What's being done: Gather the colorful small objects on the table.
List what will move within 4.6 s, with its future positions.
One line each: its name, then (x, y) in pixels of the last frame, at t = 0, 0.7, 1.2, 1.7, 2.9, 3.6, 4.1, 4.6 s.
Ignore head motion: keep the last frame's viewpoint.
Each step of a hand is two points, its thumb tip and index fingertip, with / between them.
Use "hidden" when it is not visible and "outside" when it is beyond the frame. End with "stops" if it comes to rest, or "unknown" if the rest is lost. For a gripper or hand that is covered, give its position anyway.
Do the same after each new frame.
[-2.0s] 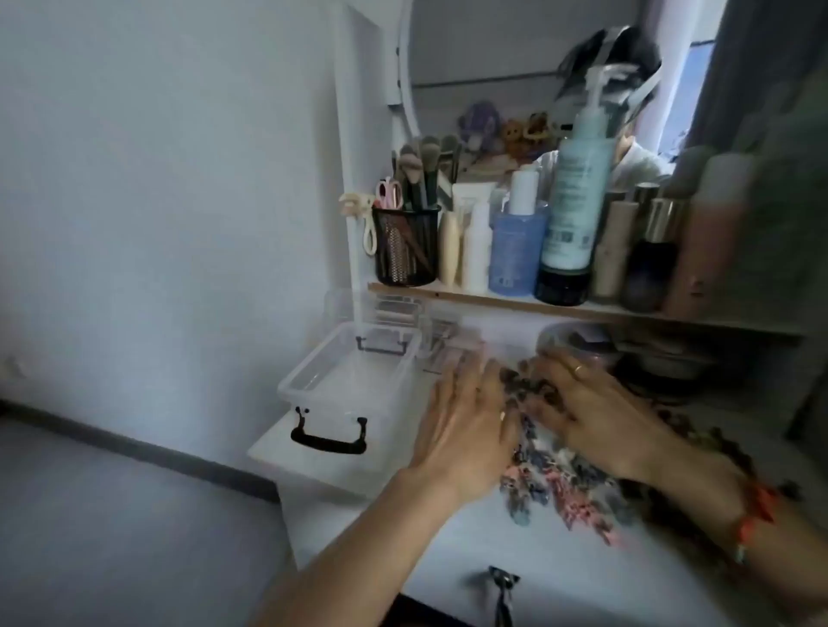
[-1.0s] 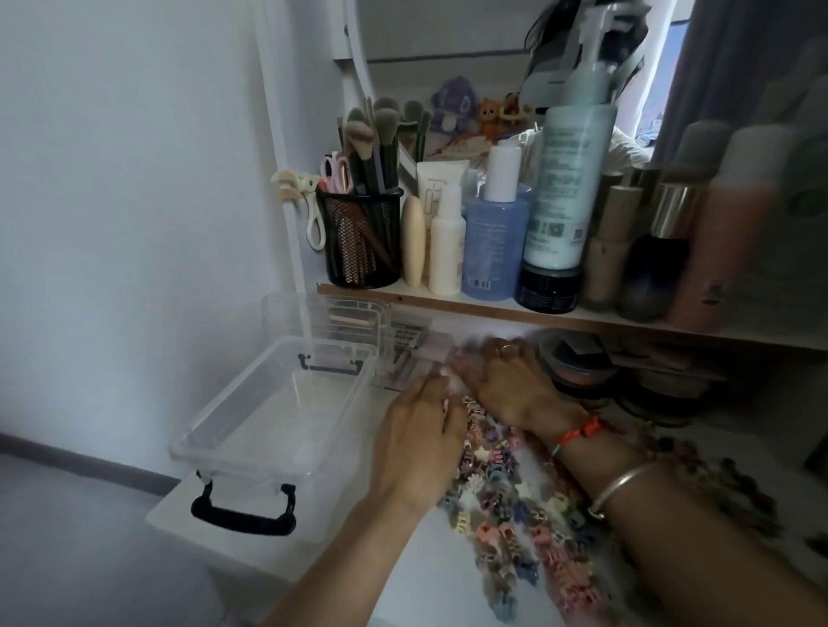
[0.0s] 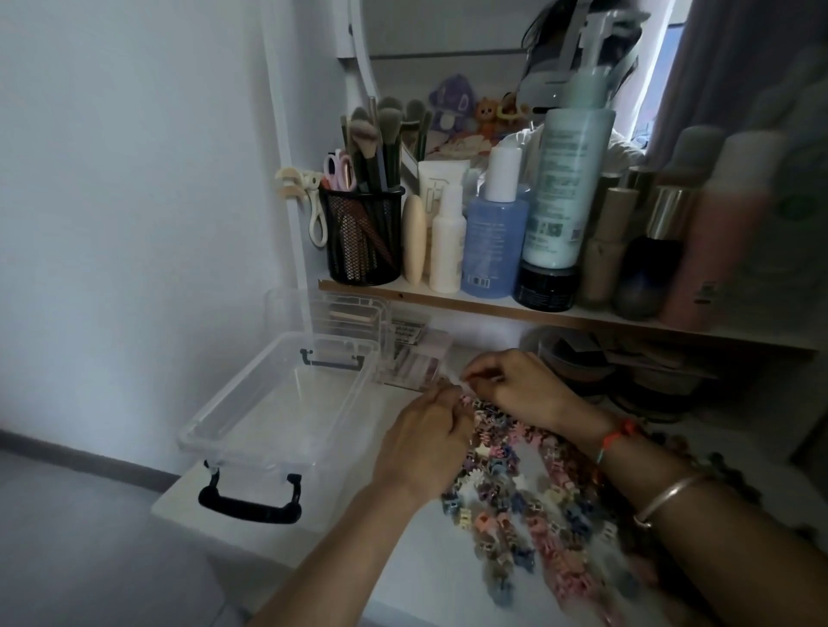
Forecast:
pile of colorful mini hair clips: (530, 498) (551, 499) (571, 509) (584, 513) (617, 548) (578, 502) (629, 511) (607, 508)
left hand: (466, 395)/(462, 372) (489, 399)/(491, 390) (532, 398)/(534, 393) (552, 408)/(532, 388) (565, 457)/(522, 405) (539, 439)/(494, 400) (507, 397)/(500, 396) (401, 327)/(401, 292)
right hand: (472, 379)/(455, 379) (487, 382)/(480, 397) (519, 397)/(508, 400) (586, 406)/(569, 403) (631, 494)/(655, 430) (588, 492)/(616, 422) (520, 592)/(520, 432) (494, 436)/(481, 390)

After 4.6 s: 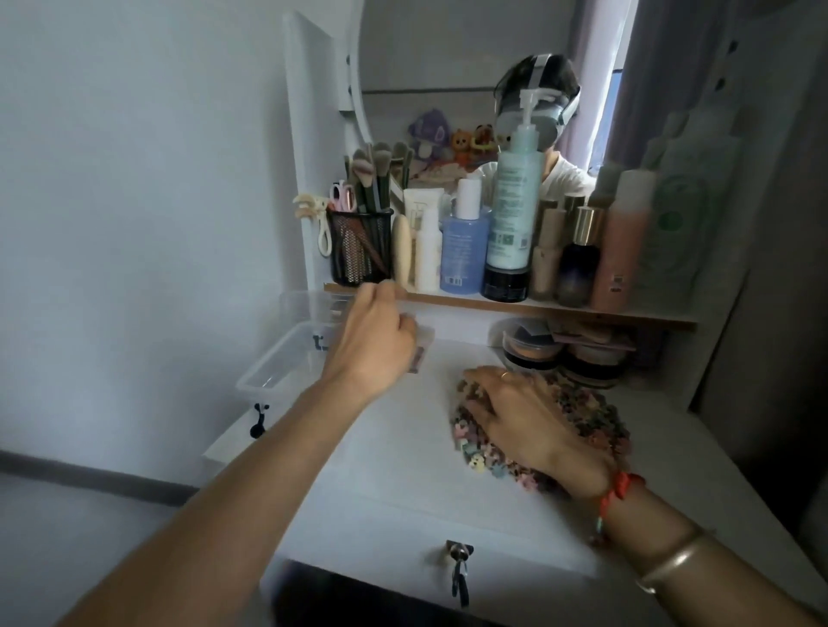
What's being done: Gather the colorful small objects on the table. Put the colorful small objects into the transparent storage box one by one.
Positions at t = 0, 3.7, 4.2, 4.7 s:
transparent storage box with black latches: (287, 372) hidden hidden (389, 404)
pile of colorful mini hair clips: (543, 427) (517, 429) stops
beige mini hair clip: hidden (450, 481) (456, 442) (381, 407)
right hand: (466, 392)/(456, 361) (435, 334)/(432, 332) (448, 432)/(443, 427) (448, 405)/(436, 408)

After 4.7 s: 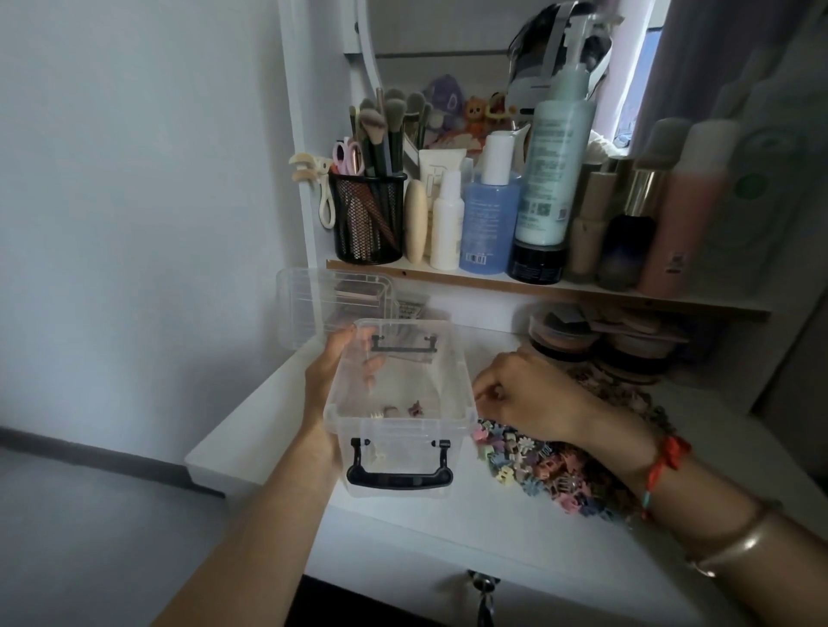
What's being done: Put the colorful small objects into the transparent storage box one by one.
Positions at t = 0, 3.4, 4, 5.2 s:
transparent storage box with black latches: (402, 403) (419, 398) (411, 400) hidden
left hand: (364, 321)/(384, 330) (384, 322)/(395, 326) (371, 329)/(385, 327) unknown
right hand: (469, 403)/(455, 405) (423, 323)/(417, 321) (469, 339)/(459, 340) (495, 357)/(484, 361)

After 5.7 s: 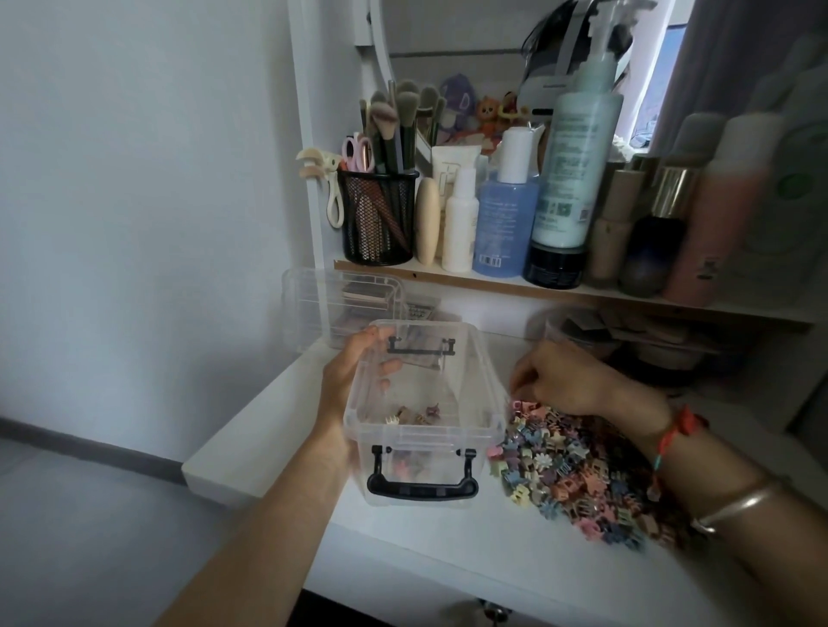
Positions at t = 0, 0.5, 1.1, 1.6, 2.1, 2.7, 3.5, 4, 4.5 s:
pink mini hair clip: (517, 405) (477, 313) (472, 318) (414, 401) stops
right hand: (516, 388)/(505, 393) (482, 307)/(470, 298) (471, 316)/(465, 313) (484, 420)/(469, 419) (484, 358)/(479, 359) (479, 319)/(469, 317) (463, 310)/(462, 309) (481, 413)/(472, 418) (495, 430)/(481, 432)

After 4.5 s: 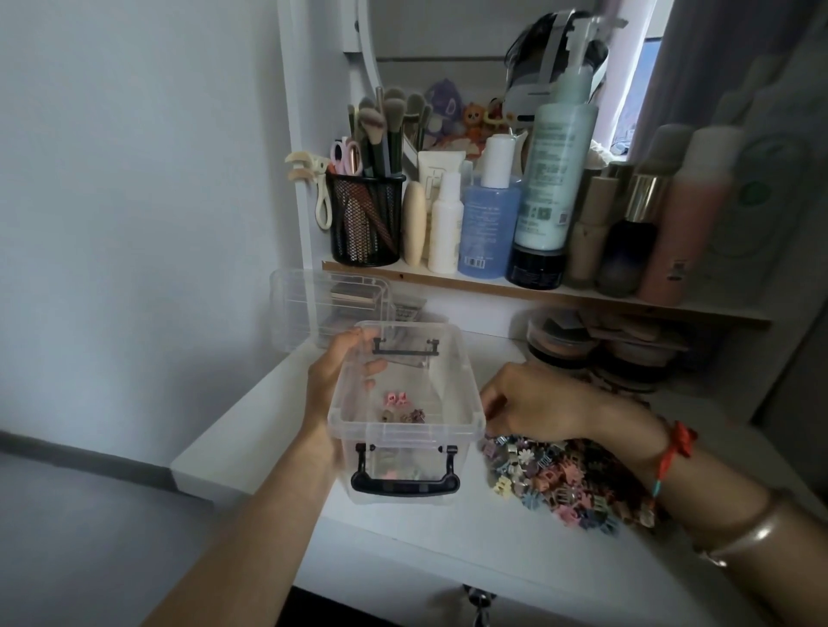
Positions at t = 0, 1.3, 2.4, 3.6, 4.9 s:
dusty purple mini hair clip: hidden (433, 332) (421, 405) stops
right hand: (479, 425)/(466, 427) (431, 325)/(416, 323) (481, 378)/(469, 378) (436, 328)/(434, 332) (490, 403)/(472, 406)

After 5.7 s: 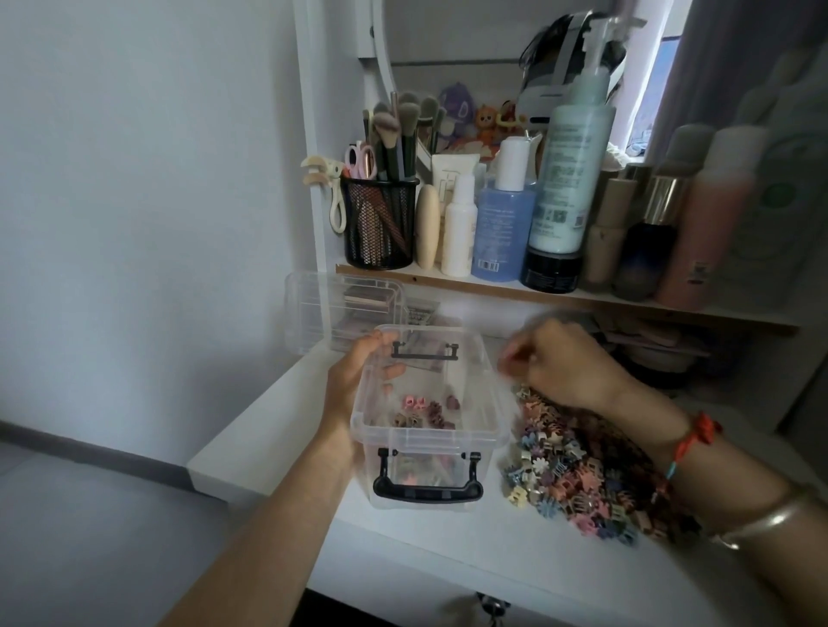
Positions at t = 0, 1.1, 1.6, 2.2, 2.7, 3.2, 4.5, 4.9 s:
right hand: (495, 362)/(486, 363) (508, 362)/(497, 366) (515, 397)/(509, 401) (460, 329)/(456, 330) (504, 431)/(494, 430) (490, 367)/(482, 362) (495, 396)/(491, 400) (507, 366)/(488, 369)

